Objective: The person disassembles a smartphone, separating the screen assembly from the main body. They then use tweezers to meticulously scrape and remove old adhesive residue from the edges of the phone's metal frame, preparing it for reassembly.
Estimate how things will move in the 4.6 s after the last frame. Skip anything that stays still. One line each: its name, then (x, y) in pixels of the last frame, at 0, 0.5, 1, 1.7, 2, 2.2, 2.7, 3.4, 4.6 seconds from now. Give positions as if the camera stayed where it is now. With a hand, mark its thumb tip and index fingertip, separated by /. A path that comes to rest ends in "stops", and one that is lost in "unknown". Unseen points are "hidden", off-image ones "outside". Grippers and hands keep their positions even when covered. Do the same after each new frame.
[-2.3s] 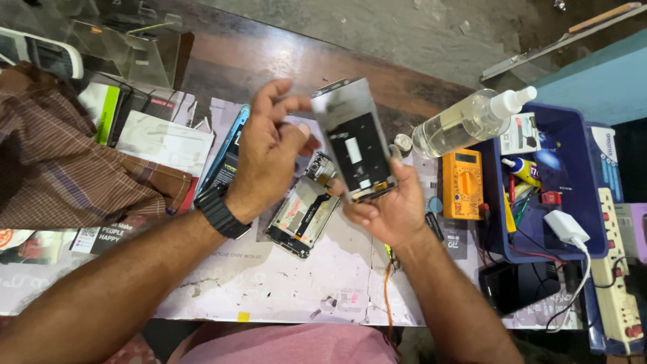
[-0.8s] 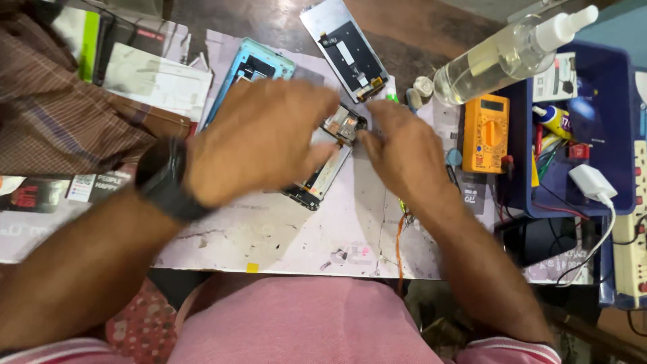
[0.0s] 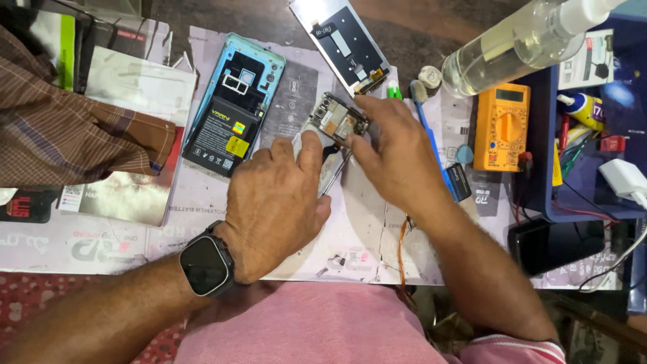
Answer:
phone metal frame with circuit board: (326, 152) (337, 154) (339, 154) (337, 140) (336, 135) (335, 135) (332, 141) (325, 149) (342, 141)
left hand: (324, 199)/(305, 142) (333, 208)/(310, 144) (335, 140)/(349, 120) (330, 121)/(338, 89) (337, 128)/(334, 98) (336, 129)/(331, 94) (335, 132)/(333, 97) (334, 125)/(326, 89) (314, 132)/(336, 99)
right hand: (354, 137)/(358, 97) (365, 129)/(364, 112) (384, 107)/(376, 96) (361, 141)/(356, 111) (357, 143)/(352, 115) (354, 144)/(350, 116) (359, 136)/(353, 129) (362, 145)/(349, 131) (378, 127)/(367, 115)

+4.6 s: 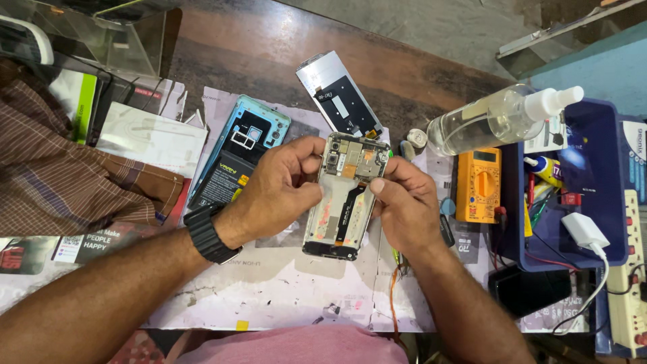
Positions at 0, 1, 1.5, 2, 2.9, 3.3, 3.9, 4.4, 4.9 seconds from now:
phone metal frame with circuit board: (346, 196) (347, 182) (346, 182) (346, 182) (348, 212) (348, 160) (325, 149) (342, 164) (344, 169)
left hand: (322, 190)/(343, 161) (324, 178)/(340, 155) (321, 177)/(338, 153) (324, 173)/(336, 153) (340, 187)/(351, 174) (354, 151)/(328, 103) (320, 123)/(364, 108) (319, 130)/(398, 131) (322, 134)/(398, 134)
right hand: (379, 184)/(368, 173) (378, 172)/(371, 167) (378, 172)/(369, 164) (376, 173)/(369, 167) (380, 192)/(371, 189) (385, 145)/(371, 140) (396, 153)/(381, 143) (437, 150)/(424, 144) (436, 146)/(425, 141)

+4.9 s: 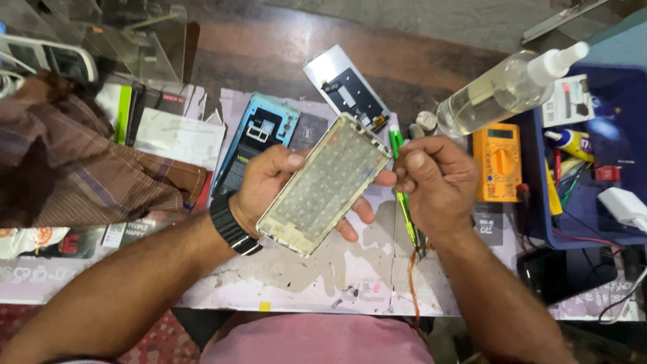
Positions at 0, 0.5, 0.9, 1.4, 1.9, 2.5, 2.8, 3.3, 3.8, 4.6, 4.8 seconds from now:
phone metal frame with circuit board: (325, 184) (315, 174) (313, 172) (313, 172) (335, 169) (338, 173) (340, 177) (337, 176) (326, 163) stops
metal tweezers: hidden hidden hidden hidden hidden (417, 203) (417, 203) (417, 203) (429, 222) (457, 234) (433, 216)
left hand: (300, 154)/(375, 148) (289, 151)/(356, 149) (288, 150)/(351, 144) (288, 150)/(348, 137) (316, 146)/(370, 142) (332, 141)/(368, 145) (338, 153)/(367, 154) (335, 152)/(363, 152) (308, 132)/(350, 135) (317, 142)/(356, 144) (328, 169)/(355, 147)
right hand: (417, 156)/(409, 151) (415, 154)/(405, 158) (412, 153)/(404, 158) (411, 152)/(401, 160) (449, 158)/(445, 157) (462, 220)/(469, 207) (449, 214)/(455, 199) (422, 209)/(427, 180) (437, 217)/(422, 201) (448, 230)/(455, 214) (432, 221)/(440, 203)

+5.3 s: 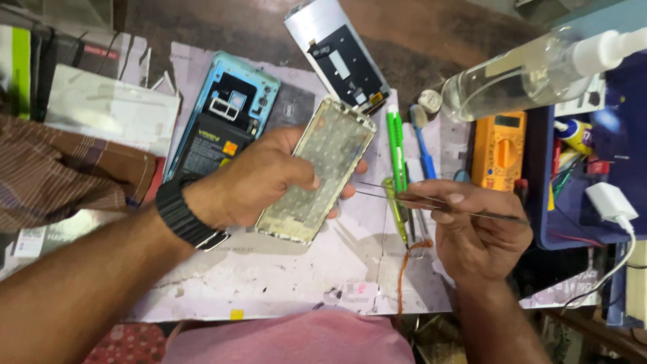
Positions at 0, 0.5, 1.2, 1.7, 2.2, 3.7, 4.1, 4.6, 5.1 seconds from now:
metal tweezers: (443, 205) (448, 184) (466, 175) (448, 169) (420, 203) (384, 242) stops
left hand: (313, 184)/(358, 145) (312, 180)/(353, 147) (324, 170)/(352, 148) (318, 169)/(355, 143) (315, 171)/(348, 160) (324, 164)/(346, 158) stops
right hand: (447, 210)/(453, 199) (450, 186)/(468, 164) (439, 180)/(453, 158) (422, 174)/(441, 158) (390, 205)/(404, 200) (363, 240)/(375, 235) (360, 237)/(374, 234) stops

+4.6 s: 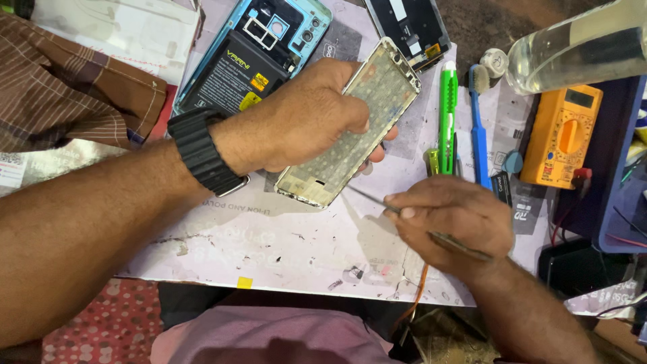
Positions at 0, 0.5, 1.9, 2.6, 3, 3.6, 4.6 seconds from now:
metal tweezers: (420, 223) (417, 224) (413, 222) (405, 226) (403, 232) (396, 237) (397, 237)
right hand: (392, 211)/(413, 211) (391, 213)/(412, 213) (383, 213)/(401, 216) (377, 217)/(398, 219) (377, 219)/(395, 221) (369, 225)/(390, 226) (370, 221)/(389, 225)

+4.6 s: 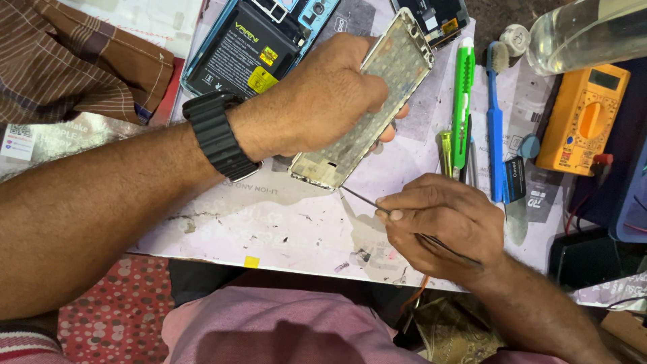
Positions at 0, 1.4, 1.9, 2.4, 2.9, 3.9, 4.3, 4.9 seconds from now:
phone metal frame with circuit board: (362, 100) (365, 103) (367, 101) (399, 110) (397, 107) (390, 102) (387, 101) (386, 91)
metal tweezers: (411, 225) (412, 229) (448, 223) (432, 277) (424, 257) (421, 248) (411, 249) (413, 245)
left hand: (382, 95)/(399, 102) (385, 98)/(399, 106) (381, 97)/(409, 87) (403, 110)/(454, 85) (410, 113)/(438, 90) (405, 105)/(433, 83) (401, 102)/(430, 78) (397, 92)/(425, 61)
right hand: (383, 209)/(404, 213) (385, 211)/(406, 217) (412, 218)/(442, 213) (411, 254)/(432, 260) (405, 234)/(425, 241) (401, 227)/(419, 233) (387, 227)/(410, 233) (389, 222)/(413, 223)

